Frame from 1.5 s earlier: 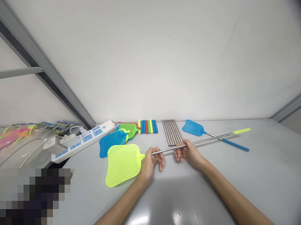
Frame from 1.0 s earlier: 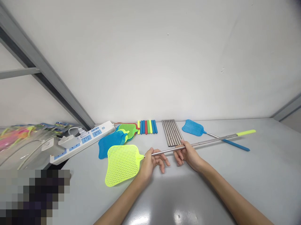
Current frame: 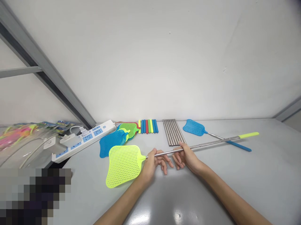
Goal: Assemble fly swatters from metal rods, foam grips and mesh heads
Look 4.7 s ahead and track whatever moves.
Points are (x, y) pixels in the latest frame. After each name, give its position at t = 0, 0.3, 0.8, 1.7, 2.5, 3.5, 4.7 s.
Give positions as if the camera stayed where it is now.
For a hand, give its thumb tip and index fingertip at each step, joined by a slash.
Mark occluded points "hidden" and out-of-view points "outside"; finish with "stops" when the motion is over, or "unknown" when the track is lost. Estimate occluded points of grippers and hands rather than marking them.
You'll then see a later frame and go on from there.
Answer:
left hand: (158, 149)/(169, 161) (158, 149)/(169, 162) (158, 149)/(171, 160) (160, 149)/(174, 155) (159, 148)/(170, 147) (158, 148)/(168, 146) (160, 147)/(172, 148)
right hand: (178, 142)/(181, 162) (178, 143)/(180, 163) (177, 144)/(178, 164) (176, 143)/(176, 160) (176, 143)/(175, 161) (176, 142)/(172, 159) (176, 143)/(172, 156)

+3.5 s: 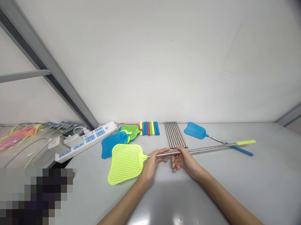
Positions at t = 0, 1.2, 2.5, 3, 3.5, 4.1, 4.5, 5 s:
neon yellow fly swatter with metal rod: (178, 153) (178, 153) (179, 153) (182, 153) (188, 157) (186, 159) (185, 160) (183, 160)
left hand: (159, 150)/(170, 149) (162, 149)/(173, 150) (157, 149)/(166, 149) (137, 149)/(146, 149) (142, 147)/(148, 144) (140, 155)/(148, 150) (141, 157)/(150, 155) (143, 160)/(152, 157)
right hand: (177, 145)/(173, 161) (177, 145)/(173, 158) (175, 149)/(176, 155) (174, 150)/(176, 156) (176, 148)/(179, 168) (173, 155)/(179, 171) (172, 155)/(179, 173) (173, 155)/(179, 174)

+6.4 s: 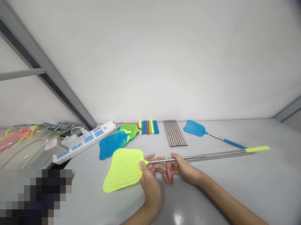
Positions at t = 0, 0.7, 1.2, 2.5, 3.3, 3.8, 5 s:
neon yellow fly swatter with metal rod: (182, 158) (181, 156) (180, 154) (184, 153) stops
left hand: (144, 160)/(153, 156) (146, 159)/(156, 160) (145, 157)/(156, 158) (150, 154)/(164, 160) (150, 154)/(163, 159) (150, 154)/(161, 160) (150, 152)/(161, 161)
right hand: (170, 153)/(170, 177) (172, 150)/(168, 171) (171, 150)/(161, 161) (171, 149)/(161, 153) (172, 149)/(159, 152) (171, 149)/(160, 153) (172, 148)/(162, 151)

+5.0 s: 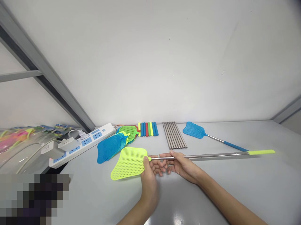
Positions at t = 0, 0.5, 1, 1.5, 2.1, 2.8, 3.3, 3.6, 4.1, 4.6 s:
left hand: (149, 156)/(161, 164) (150, 155)/(157, 156) (150, 155)/(157, 157) (150, 154)/(155, 156) (151, 154)/(157, 156) (151, 153)/(157, 156) (152, 153)/(158, 155) (151, 154)/(159, 156) (151, 155)/(164, 160) (153, 154)/(160, 160)

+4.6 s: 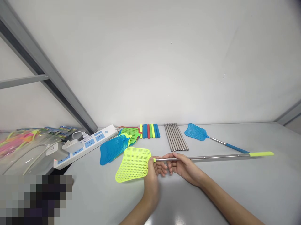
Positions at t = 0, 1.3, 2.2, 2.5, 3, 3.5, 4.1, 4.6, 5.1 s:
neon yellow fly swatter with metal rod: (189, 158) (179, 152) (179, 153) (180, 154) (181, 155) (181, 156) (184, 155) (185, 154) (188, 155)
left hand: (155, 156)/(162, 162) (138, 152)/(147, 153) (141, 158)/(150, 158) (141, 158)/(151, 158) (143, 159)/(154, 158) (145, 159)/(156, 158) (148, 156)/(160, 156) (150, 154)/(161, 153) (152, 155)/(163, 155)
right hand: (175, 153)/(165, 157) (195, 141)/(191, 151) (185, 145)/(190, 161) (185, 145)/(190, 162) (183, 146)/(188, 163) stops

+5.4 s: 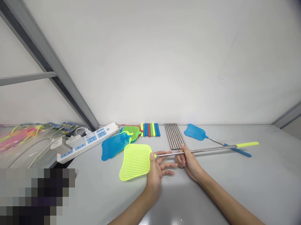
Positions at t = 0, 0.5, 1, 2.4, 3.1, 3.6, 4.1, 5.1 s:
neon yellow fly swatter with metal rod: (188, 152) (189, 152) (190, 154) (190, 157) (189, 158) (185, 154) (182, 151) (182, 151)
left hand: (155, 151)/(164, 152) (157, 153)/(168, 153) (158, 154)/(169, 154) (162, 157)/(172, 156) (157, 157)/(169, 156) (154, 154)/(163, 155) (152, 151)/(155, 156) (153, 152)/(162, 153)
right hand: (183, 144)/(187, 161) (182, 145)/(186, 163) (180, 147)/(183, 165) (178, 149)/(181, 170) (174, 150)/(175, 170) (180, 146)/(185, 161) (185, 142)/(190, 156) (187, 142)/(190, 154)

